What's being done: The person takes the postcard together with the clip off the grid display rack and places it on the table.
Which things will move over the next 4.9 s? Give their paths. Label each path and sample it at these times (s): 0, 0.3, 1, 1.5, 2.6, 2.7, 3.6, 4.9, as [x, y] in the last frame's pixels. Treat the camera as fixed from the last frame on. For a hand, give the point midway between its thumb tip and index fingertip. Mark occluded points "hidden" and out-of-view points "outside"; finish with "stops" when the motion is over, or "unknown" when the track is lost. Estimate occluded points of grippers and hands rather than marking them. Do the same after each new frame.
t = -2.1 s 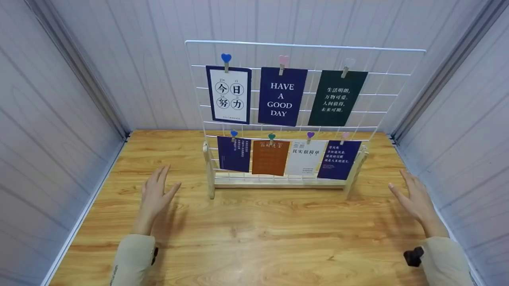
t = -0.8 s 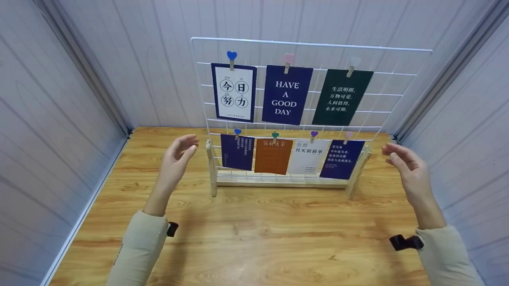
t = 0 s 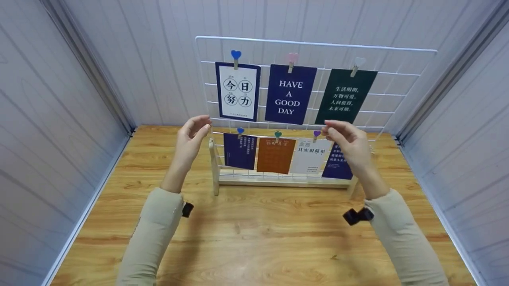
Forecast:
left hand: [206, 120] [209, 117] [212, 112] [212, 111] [217, 109] [217, 109] stops
right hand: [326, 124] [302, 112] [263, 85] [245, 67] [232, 59] [232, 59] [232, 54] [232, 52]

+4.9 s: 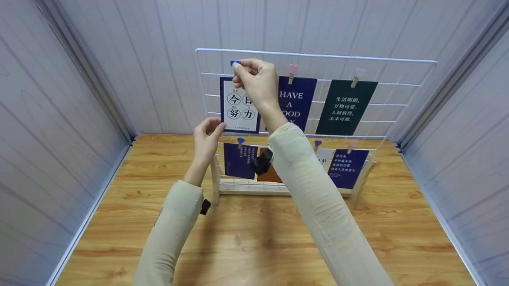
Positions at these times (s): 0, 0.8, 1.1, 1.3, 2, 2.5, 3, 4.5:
white postcard with blue border: [240, 105] [236, 110] [232, 116] [231, 122] [221, 141] [209, 149] [189, 158] [146, 202]
blue heart clip: [235, 64] [248, 84] [262, 101] [272, 113] [302, 139] [326, 155] [355, 171] [422, 215]
left hand: [221, 122] [216, 127] [212, 134] [210, 139] [203, 158] [191, 167] [169, 175] [129, 216]
right hand: [232, 64] [244, 84] [259, 100] [269, 111] [299, 137] [323, 153] [353, 169] [419, 211]

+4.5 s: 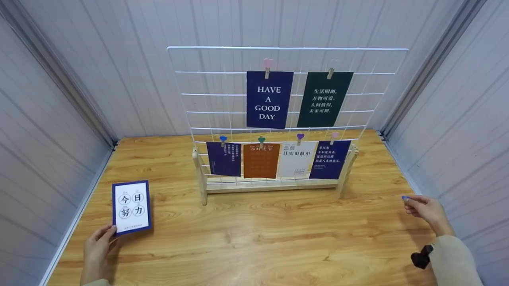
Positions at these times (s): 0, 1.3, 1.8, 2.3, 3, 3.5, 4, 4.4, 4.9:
white postcard with blue border: [131, 207] [136, 222] [131, 228] [131, 228] [128, 232] stops
blue heart clip: [405, 199] [414, 220] [415, 219] [416, 221] [418, 225] stops
left hand: [114, 223] [115, 238] [105, 241] [105, 240] [105, 231] [127, 193] [157, 173] [180, 161] [202, 158]
right hand: [401, 196] [414, 219] [414, 220] [415, 220] [416, 209] [414, 188] [405, 173] [392, 166] [377, 160]

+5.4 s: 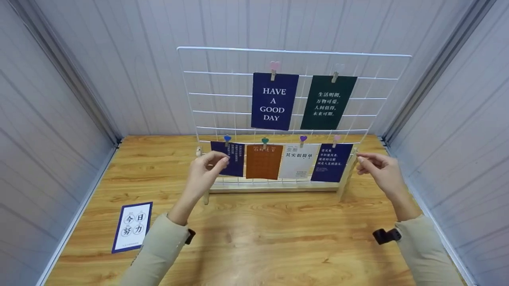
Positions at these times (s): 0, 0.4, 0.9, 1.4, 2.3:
left hand: [225, 158] [240, 158] [244, 152] [246, 140] [246, 127]
right hand: [355, 156] [335, 151] [317, 143] [308, 127] [293, 95]

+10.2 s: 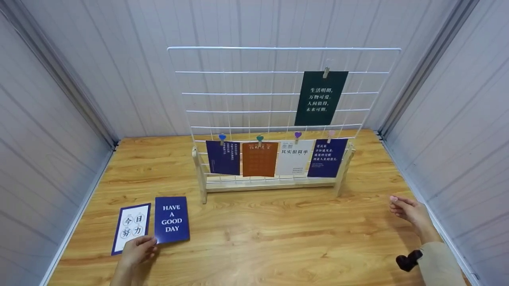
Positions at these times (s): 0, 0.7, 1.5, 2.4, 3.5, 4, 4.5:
pink heart clip: [393, 199] [400, 215] [404, 221] [404, 222] [404, 222] hidden hidden
left hand: [154, 239] [148, 247] [143, 247] [143, 214] [221, 167] [253, 167] [272, 155]
right hand: [390, 196] [397, 211] [402, 218] [401, 200] [374, 163] [354, 153] [344, 136]

